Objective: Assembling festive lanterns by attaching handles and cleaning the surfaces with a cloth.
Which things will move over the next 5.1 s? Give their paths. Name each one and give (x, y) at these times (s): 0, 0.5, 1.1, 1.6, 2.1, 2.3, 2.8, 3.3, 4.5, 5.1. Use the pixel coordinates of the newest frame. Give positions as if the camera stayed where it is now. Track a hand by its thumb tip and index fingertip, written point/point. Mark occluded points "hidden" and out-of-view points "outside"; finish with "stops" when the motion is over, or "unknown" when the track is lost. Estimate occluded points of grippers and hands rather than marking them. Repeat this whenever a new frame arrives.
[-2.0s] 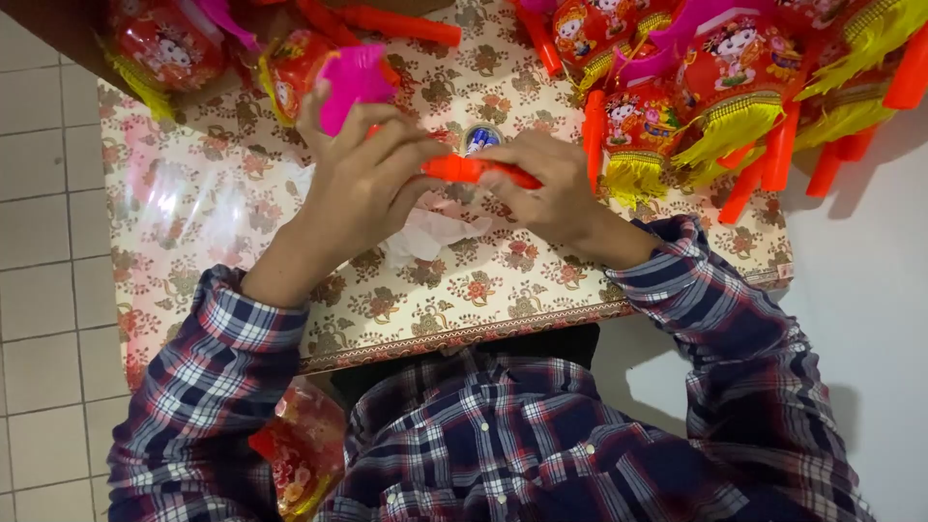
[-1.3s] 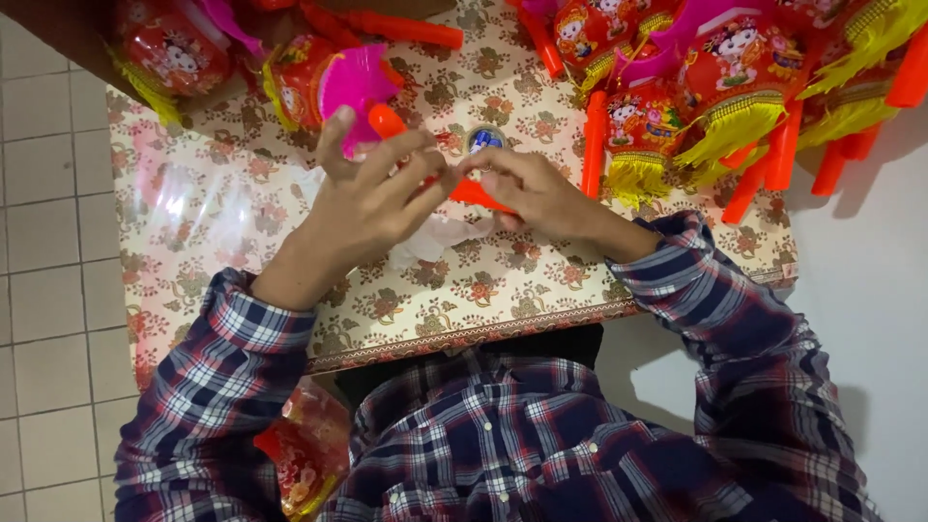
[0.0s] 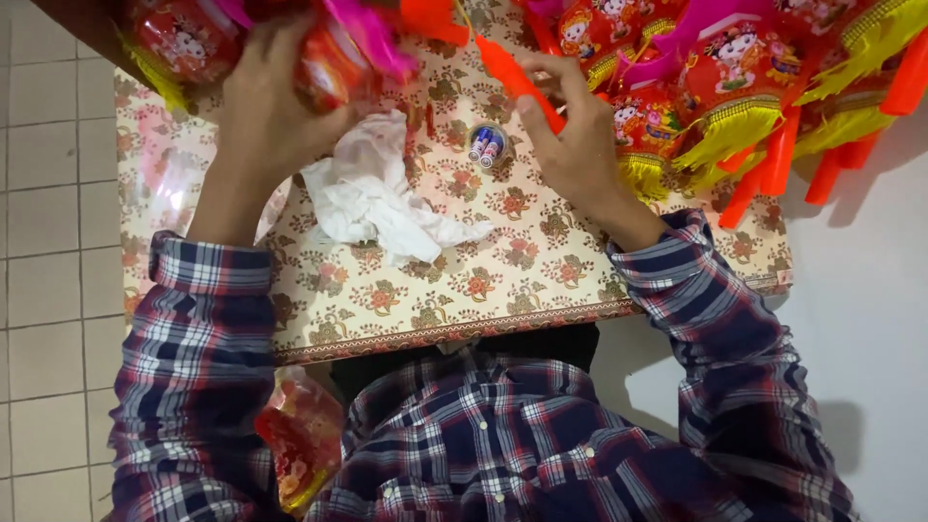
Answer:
red lantern with pink roof: (341, 58) (347, 72) (292, 64) (345, 85) (392, 98) (400, 104) (405, 119) (427, 127) (378, 99) (384, 101)
orange lantern handle: (519, 84) (471, 47) (482, 11) stops
white cloth: (377, 196) (377, 196) (377, 196) (416, 171) (456, 126) (466, 118) (462, 136) (469, 191) (396, 120) (457, 100)
left hand: (373, 101)/(312, 16) (304, 69)/(319, 34) (223, 69)/(283, 35) (335, 116)/(284, 37) (419, 175)/(375, 79) (423, 174)/(381, 82) (429, 176)/(405, 104) (417, 155)/(429, 104) (423, 144)/(357, 99) (423, 138)/(346, 83)
right hand: (520, 97)/(521, 63) (483, 70)/(487, 39) (411, 126)/(394, 132) (427, 166)/(417, 173) (442, 131)/(470, 80) (459, 117)/(466, 75) (464, 121)/(445, 69) (481, 112)/(466, 123) (416, 117)/(404, 92) (450, 88)/(447, 73)

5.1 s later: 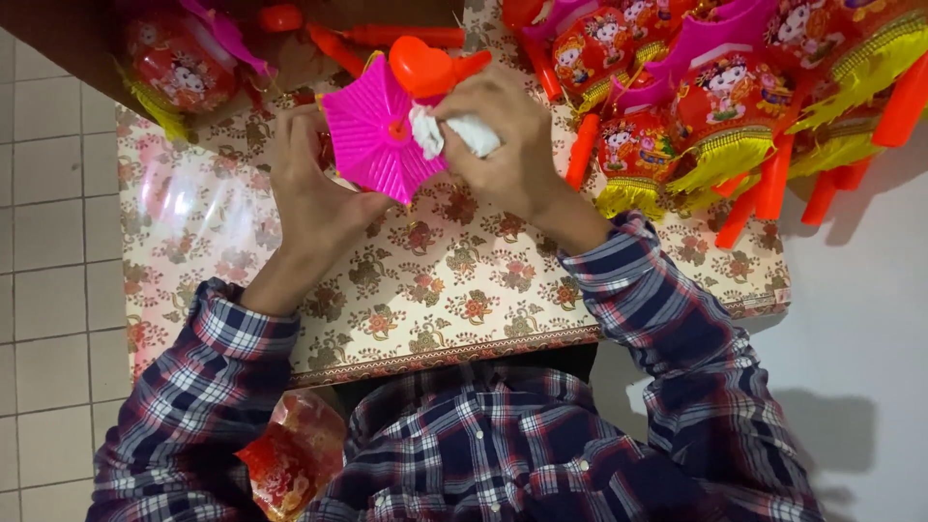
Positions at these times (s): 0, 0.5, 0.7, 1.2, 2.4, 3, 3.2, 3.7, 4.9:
red lantern with pink roof: (380, 133) (376, 143) (402, 168) (365, 158) (308, 107) (305, 105) (335, 124) (354, 137) (343, 116)
orange lantern handle: (470, 67) (470, 67) (470, 67) (470, 67) (435, 207) (445, 113) (455, 96) (461, 91) (448, 73)
white cloth: (452, 133) (461, 152) (472, 134) (440, 149) (482, 161) (460, 184) (480, 158) (492, 104) (488, 105)
left hand: (419, 171)/(342, 119) (413, 172)/(361, 101) (424, 190)/(401, 127) (408, 179)/(357, 110) (352, 148)/(255, 62) (306, 114)/(267, 79) (270, 109)/(322, 92) (328, 126)/(323, 86) (335, 124)/(306, 68)
right hand: (445, 122)/(442, 108) (438, 138)/(447, 122) (443, 116)/(449, 109) (427, 171)/(448, 143) (470, 129)/(430, 116) (457, 135)/(452, 140) (455, 103)/(459, 109) (470, 103)/(472, 71) (457, 100)/(463, 62)

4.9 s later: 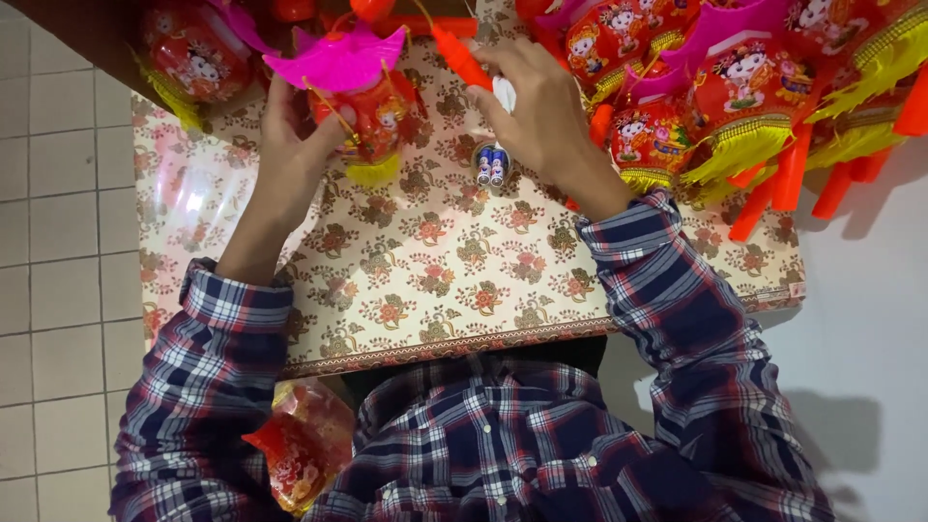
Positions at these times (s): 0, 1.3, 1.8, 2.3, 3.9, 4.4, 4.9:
red lantern with pink roof: (360, 104) (340, 131) (361, 143) (390, 166) outside outside (598, 17)
orange lantern handle: (464, 61) (405, 77) (414, 75) (452, 147) outside hidden hidden
white cloth: (503, 94) (446, 141) (459, 142) (465, 132) (494, 108) stops
left hand: (352, 111)/(323, 56) (326, 159)/(369, 97) (334, 171)/(371, 95) (365, 201)/(407, 117) outside unknown
right hand: (472, 89)/(478, 50) (427, 137)/(434, 71) (429, 137)/(422, 83) (450, 122)/(437, 60) (591, 12)/outside (613, 6)/outside (577, 22)/outside

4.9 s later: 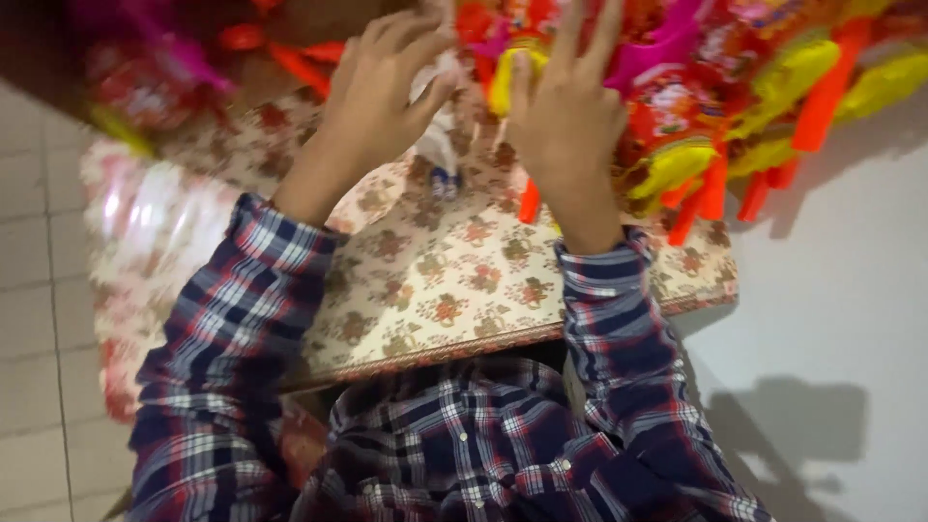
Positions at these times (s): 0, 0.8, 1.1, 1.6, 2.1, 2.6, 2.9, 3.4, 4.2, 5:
white cloth: (439, 128) (398, 109) (418, 111) (428, 109) stops
red lantern with pink roof: (142, 87) (175, 112) (193, 205) (165, 221) (222, 161) (227, 167) stops
orange lantern handle: (325, 52) (325, 52) (347, 141) (343, 197) (412, 131) (412, 126) (416, 179) (422, 211) stops
left hand: (451, 75)/(454, 39) (217, 144)/(158, 92) (173, 247)/(148, 157) (133, 274)/(115, 188) (217, 199)/(181, 126) (379, 175)/(350, 127) (389, 198)/(368, 171) (391, 227)/(377, 200) (401, 223)/(400, 198) (401, 218)/(394, 190)
right hand: (519, 54)/outside (361, 168)/(376, 129) (370, 164)/(373, 133) (356, 197)/(344, 175) (437, 128)/(451, 136) (436, 124)/(442, 129) (435, 178)/(441, 182) (447, 212)/(443, 209) (426, 220)/(417, 201) (430, 217)/(426, 198)

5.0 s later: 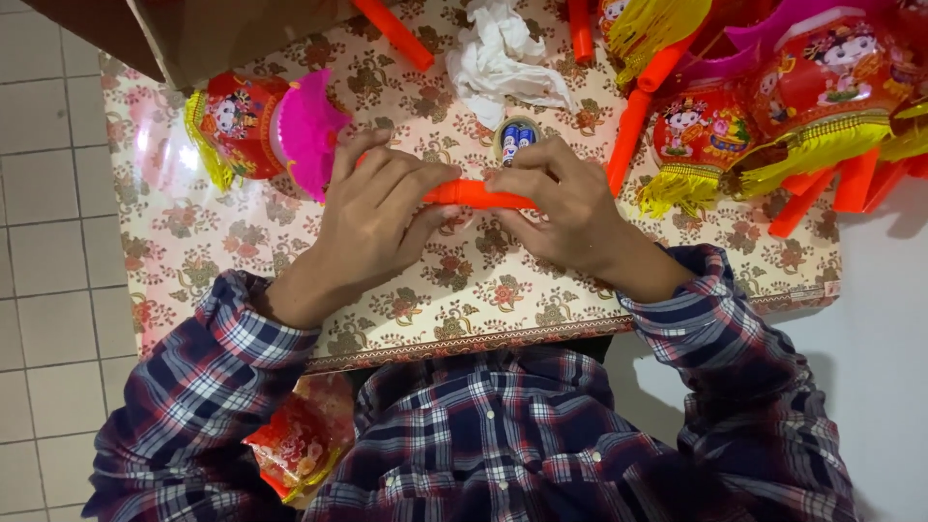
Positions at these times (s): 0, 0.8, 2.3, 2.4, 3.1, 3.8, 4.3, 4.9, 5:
orange lantern handle: (481, 194) (480, 204) (444, 212) (447, 214) (464, 220) (464, 225) (468, 203) (463, 185) (467, 178)
blue and white batteries: (516, 144) (516, 144) (485, 224) (491, 225) (499, 224) (479, 230) (467, 206) (454, 180) (459, 174)
left hand: (462, 205)/(454, 170) (413, 187)/(416, 173) (476, 228)/(467, 181) (479, 227)/(469, 181) (475, 234)/(475, 200) (478, 239)/(480, 204) (466, 256)/(453, 183) (434, 195)/(437, 149) (436, 189)/(438, 151)
right hand: (491, 202)/(490, 180) (488, 216)/(489, 193) (495, 244)/(501, 218) (501, 242)/(504, 209) (499, 233)/(493, 205) (476, 256)/(473, 244) (460, 231)/(496, 161) (500, 201)/(469, 176) (504, 190)/(472, 167)

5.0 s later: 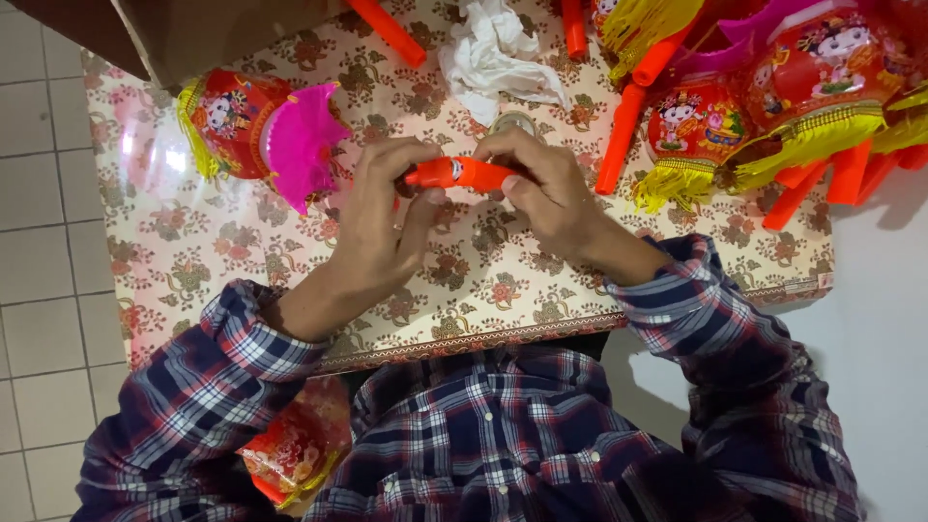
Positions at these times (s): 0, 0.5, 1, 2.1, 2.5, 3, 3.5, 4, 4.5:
red lantern with pink roof: (254, 128) (254, 128) (254, 128) (254, 128) (254, 128) (254, 128) (254, 128) (269, 112) (310, 113)
orange lantern handle: (464, 174) (477, 166) (478, 174) (472, 184) (458, 189) (469, 204) (466, 214) (487, 156) (501, 143)
left hand: (433, 185)/(435, 147) (436, 180)/(433, 161) (437, 180)/(438, 164) (454, 193)/(447, 176) (454, 202)/(443, 180) (457, 210)/(458, 195) (452, 223)/(447, 205) (234, 90)/(271, 50) (312, 121)/(292, 65)
right hand: (502, 186)/(469, 163) (494, 164)/(483, 152) (501, 183)/(501, 170) (487, 199)/(479, 175) (475, 212)/(481, 178) (476, 222)/(474, 210) (482, 210)/(464, 219) (496, 140)/(457, 157) (492, 154)/(483, 123)

